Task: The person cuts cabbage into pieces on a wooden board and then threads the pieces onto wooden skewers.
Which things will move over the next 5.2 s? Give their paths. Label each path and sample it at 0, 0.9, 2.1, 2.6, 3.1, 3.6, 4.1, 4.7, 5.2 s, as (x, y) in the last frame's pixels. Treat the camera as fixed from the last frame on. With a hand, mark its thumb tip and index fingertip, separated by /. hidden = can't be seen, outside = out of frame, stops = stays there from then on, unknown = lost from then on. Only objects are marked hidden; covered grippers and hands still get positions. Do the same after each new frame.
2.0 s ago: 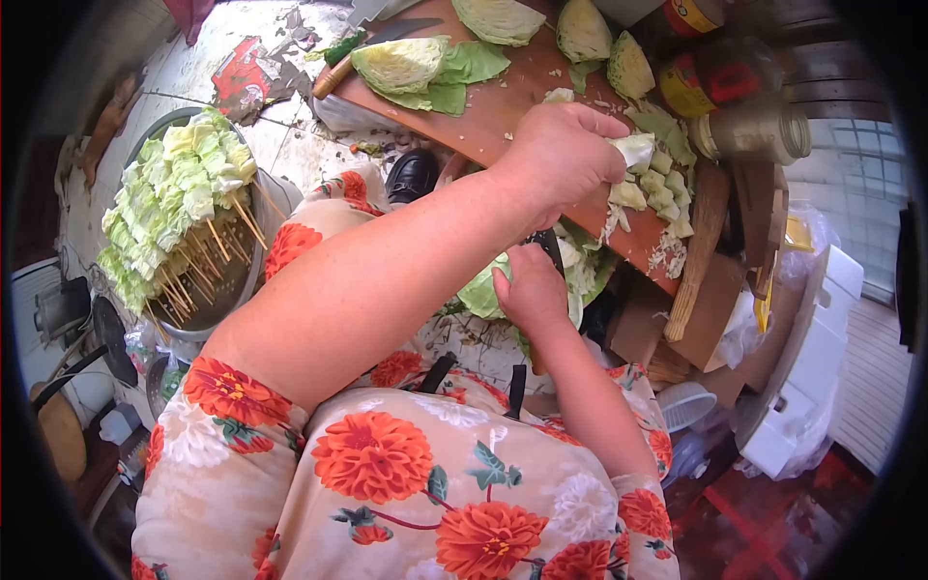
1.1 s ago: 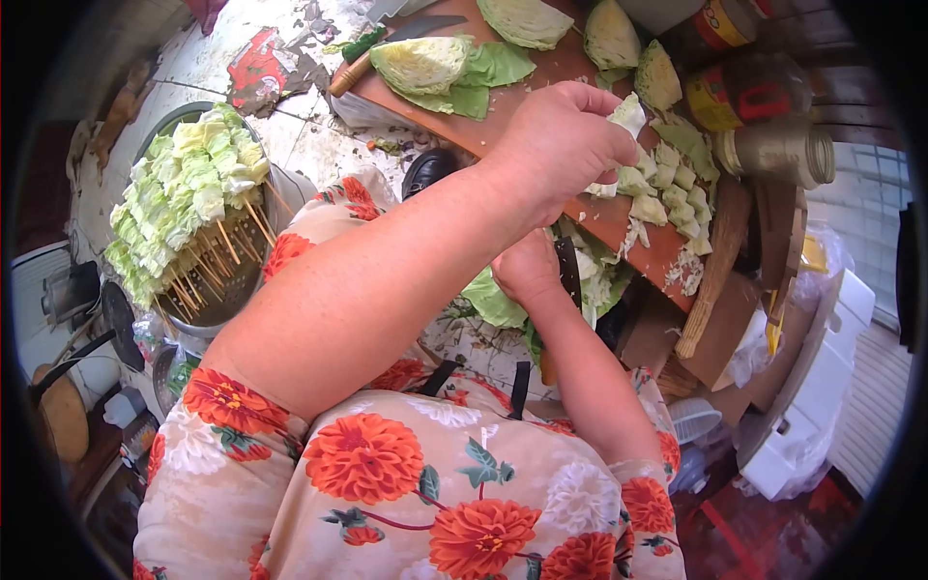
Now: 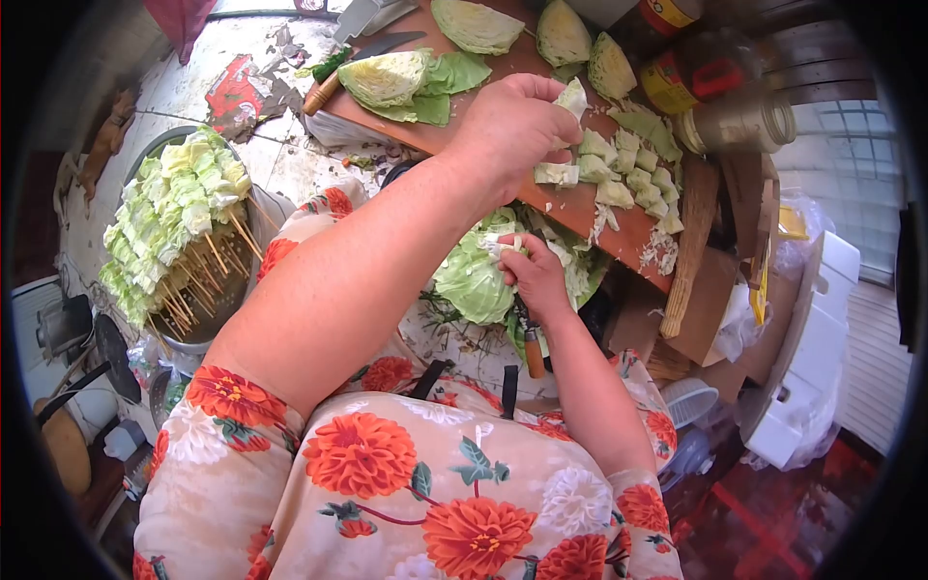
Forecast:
small bunch of cabbage leaf pieces: (573, 100) (577, 96) (661, 233) (671, 263) (664, 249) (665, 242) (661, 262) (650, 272) (657, 263)
left hand: (579, 129)/(570, 100) (585, 127)/(572, 95) (664, 234)/(663, 224) (663, 269)/(668, 255) (661, 239)/(669, 244) (657, 221)/(661, 223) (662, 269)/(657, 260) (662, 277)/(660, 265) (666, 242)/(659, 249)
right hand: (504, 253)/(500, 246) (509, 248)/(508, 233) (681, 258)/(679, 237) (681, 254)/(681, 239) (699, 269)/(703, 242) (690, 281)/(693, 268) (673, 271)/(667, 264) (667, 285)/(660, 272) (676, 272)/(669, 258)

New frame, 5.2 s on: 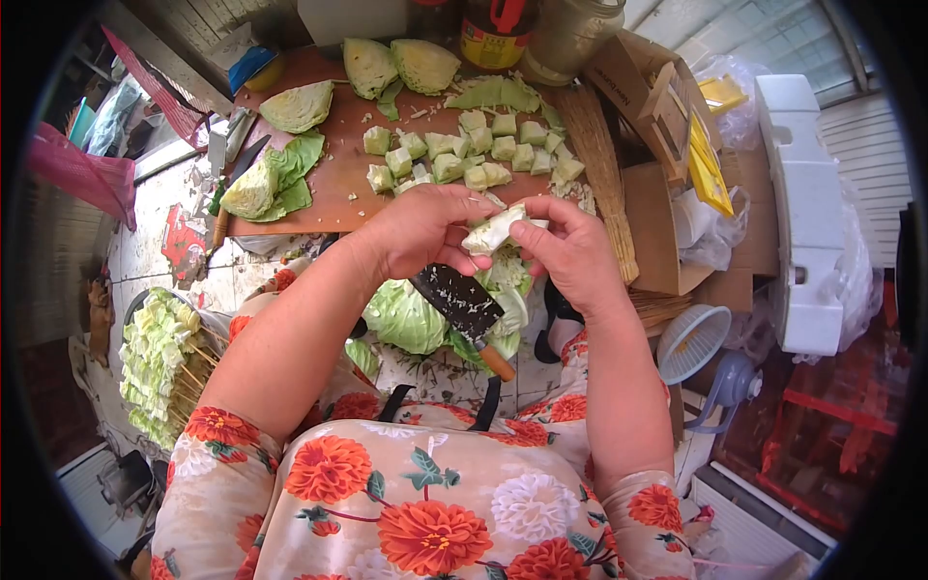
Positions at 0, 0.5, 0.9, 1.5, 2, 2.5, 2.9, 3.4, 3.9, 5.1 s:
small bunch of cabbage leaf pieces: (496, 231) (507, 225) (498, 231) (499, 218) (500, 207) (499, 205) (494, 207) (493, 198) (488, 192) (504, 186)
left hand: (489, 205)/(497, 215) (482, 211)/(496, 212) (466, 213)/(476, 206) (505, 240)/(502, 216) (498, 217)/(497, 204) (496, 217)/(488, 198) (484, 197)/(480, 192) (499, 221)/(492, 190) (488, 213)/(489, 192) (498, 208)/(495, 180)
right hand: (516, 229)/(517, 216) (532, 209)/(523, 212) (531, 211)/(522, 216) (508, 219)/(512, 225) (515, 221)/(513, 204) (521, 219)/(515, 202) (515, 228)/(508, 207) (508, 231)/(513, 214) (493, 244)/(498, 233) (520, 211)/(529, 217)

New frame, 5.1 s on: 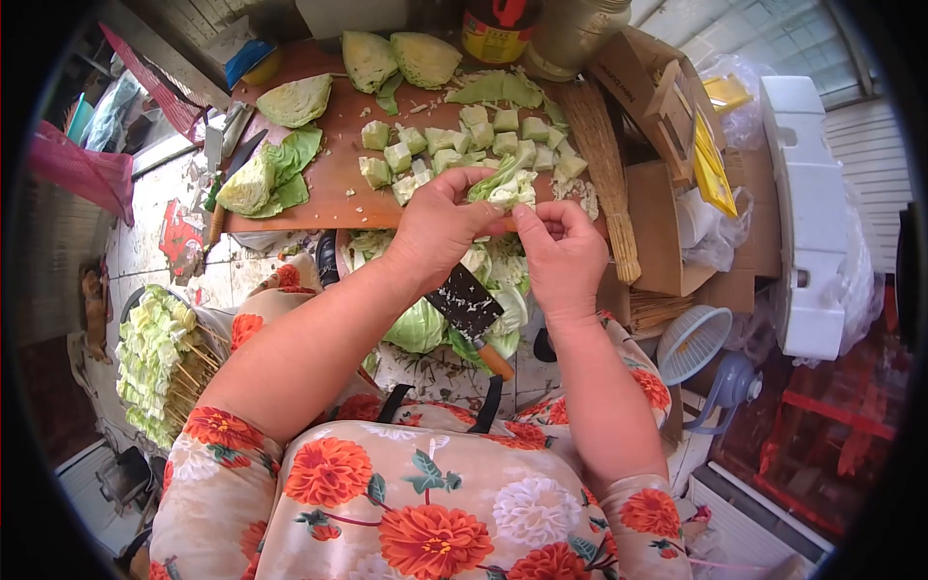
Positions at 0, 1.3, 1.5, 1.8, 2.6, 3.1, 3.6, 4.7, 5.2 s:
small bunch of cabbage leaf pieces: (506, 184) (520, 193) (519, 189) (522, 194) (522, 201) (491, 219) (488, 233) (492, 207) (494, 238)
left hand: (499, 207)/(496, 178) (500, 195)/(499, 184) (501, 200)/(495, 187) (499, 203)/(494, 189) (506, 205)/(505, 199) (477, 226)/(482, 219) (480, 244)/(471, 228) (477, 198)/(470, 196) (498, 227)/(494, 224)
right hand: (522, 210)/(531, 216) (517, 213)/(531, 226) (519, 211)/(528, 224) (522, 215)/(522, 223) (520, 234)/(519, 230) (497, 254)/(504, 230) (498, 241)/(511, 220) (524, 216)/(518, 207) (505, 245)/(508, 233)

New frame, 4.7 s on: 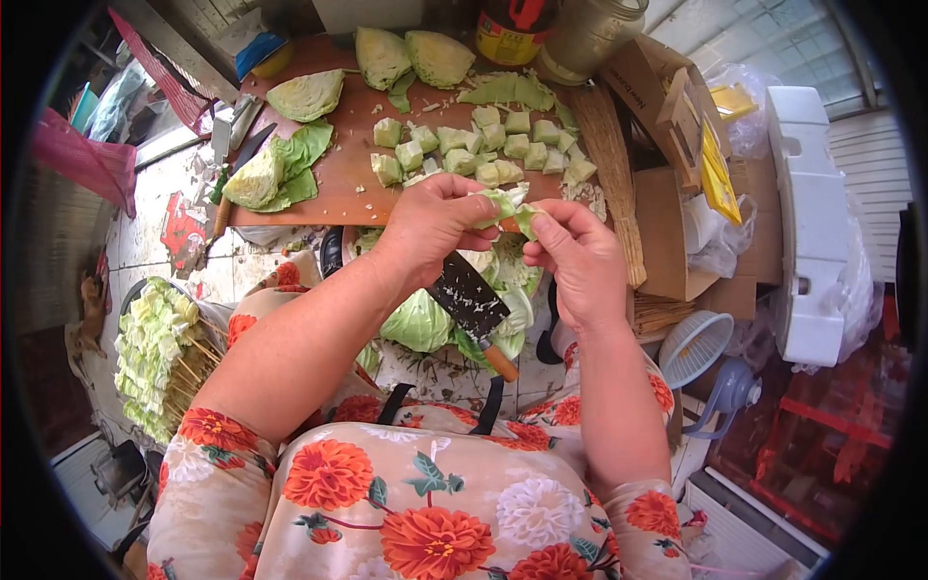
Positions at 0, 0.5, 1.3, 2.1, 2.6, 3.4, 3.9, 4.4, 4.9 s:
small bunch of cabbage leaf pieces: (509, 207) (511, 238) (510, 221) (504, 196) (519, 219) (516, 237) (523, 227) (521, 219) (515, 223)
left hand: (494, 198)/(486, 195) (515, 227)/(509, 224) (506, 226)/(504, 207) (485, 194)/(487, 178) (505, 227)/(511, 198) (506, 248)/(522, 221) (512, 236)/(521, 209) (504, 221)/(524, 198) (511, 223)/(521, 203)
right hand: (541, 217)/(535, 208) (522, 245)/(525, 233) (528, 241)/(528, 228) (541, 225)/(544, 216) (533, 237)/(542, 217) (536, 241)/(536, 232) (557, 235)/(551, 231) (542, 223)/(539, 210) (531, 232)/(530, 218)

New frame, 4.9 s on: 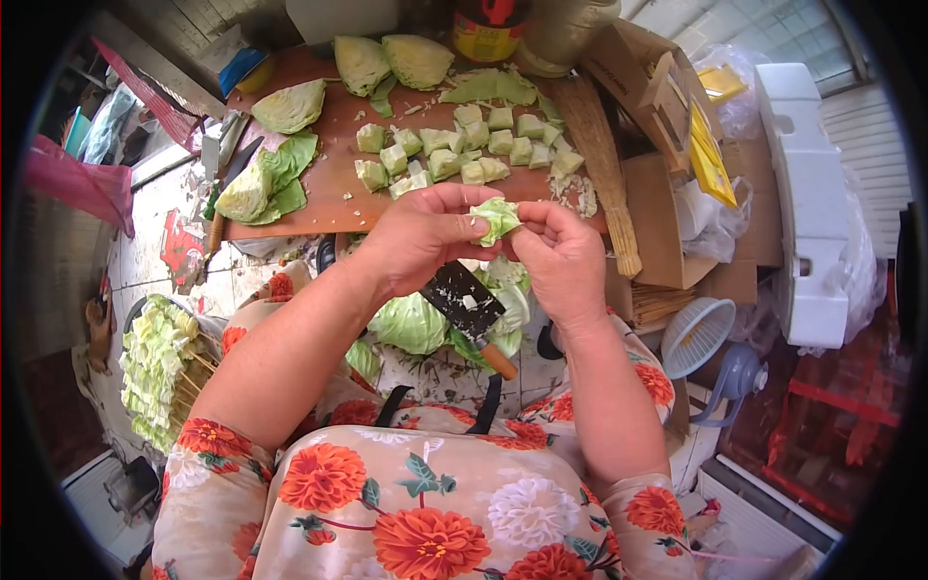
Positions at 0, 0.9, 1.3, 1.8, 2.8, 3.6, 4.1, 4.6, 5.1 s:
cleaver with dark blade and wooden handle: (467, 306) (467, 306) (467, 306) (467, 306) (467, 306) (467, 306) (458, 302) (476, 305) (478, 283)
small bunch of cabbage leaf pieces: (494, 220) (490, 207) (490, 209) (488, 210) (488, 218) (487, 201) (401, 164) (370, 171) (449, 237)
left hand: (488, 221)/(499, 200) (479, 205)/(486, 184) (474, 188)/(482, 182) (469, 189)/(475, 185) (482, 220)/(490, 206) (481, 203)/(484, 180) (388, 170)/(392, 151) (363, 179)/(366, 165) (436, 243)/(438, 228)
right hand: (512, 228)/(511, 214) (496, 235)/(512, 203) (501, 234)/(511, 203) (501, 236)/(509, 217) (511, 248)/(502, 232) (513, 233)/(518, 188) (483, 360)/(496, 343) (492, 367)/(501, 359) (464, 362)/(482, 365)

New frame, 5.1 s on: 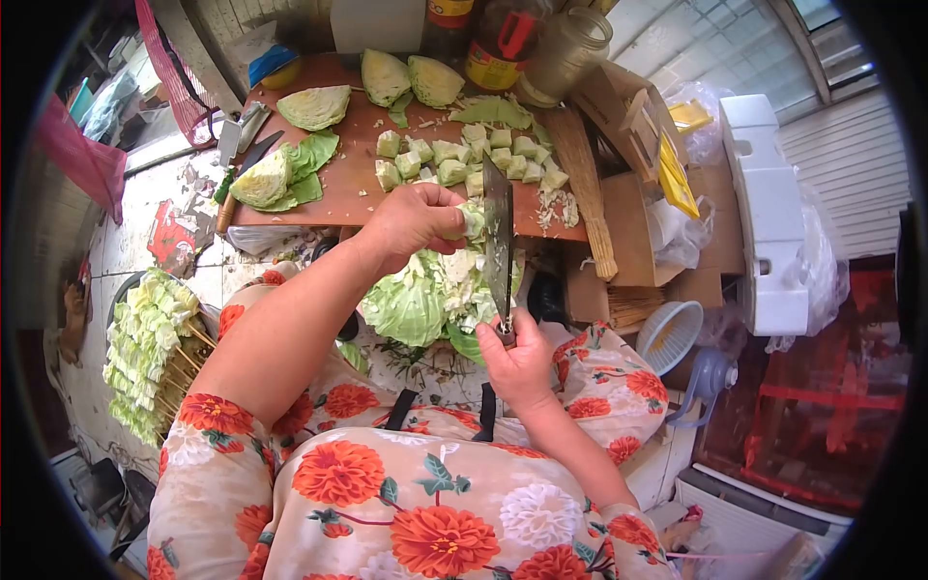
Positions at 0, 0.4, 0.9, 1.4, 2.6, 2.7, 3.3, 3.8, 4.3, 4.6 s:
cleaver with dark blade and wooden handle: (499, 254) (495, 252) (489, 307) (436, 288) stops
small bunch of cabbage leaf pieces: (473, 219) (475, 222) (481, 218) (460, 164) (506, 183) (508, 186) (496, 195) (518, 193) stops
left hand: (464, 222)/(463, 212) (470, 222)/(469, 218) (472, 222)/(478, 203) (456, 163)/(448, 150) (504, 183)/(500, 172) (507, 184)/(503, 172) (495, 195)/(492, 182) (515, 193)/(512, 181) (506, 203)/(504, 188) (513, 197)/(506, 185)
right hand: (482, 326)/(496, 331) (479, 323)/(492, 326) (481, 366)/(488, 370) (474, 327)/(474, 313) (627, 302)/(626, 305) (633, 302)/(633, 306) (629, 303)/(626, 307) (619, 302)/(616, 303) (619, 302)/(615, 309) (617, 304)/(618, 297)

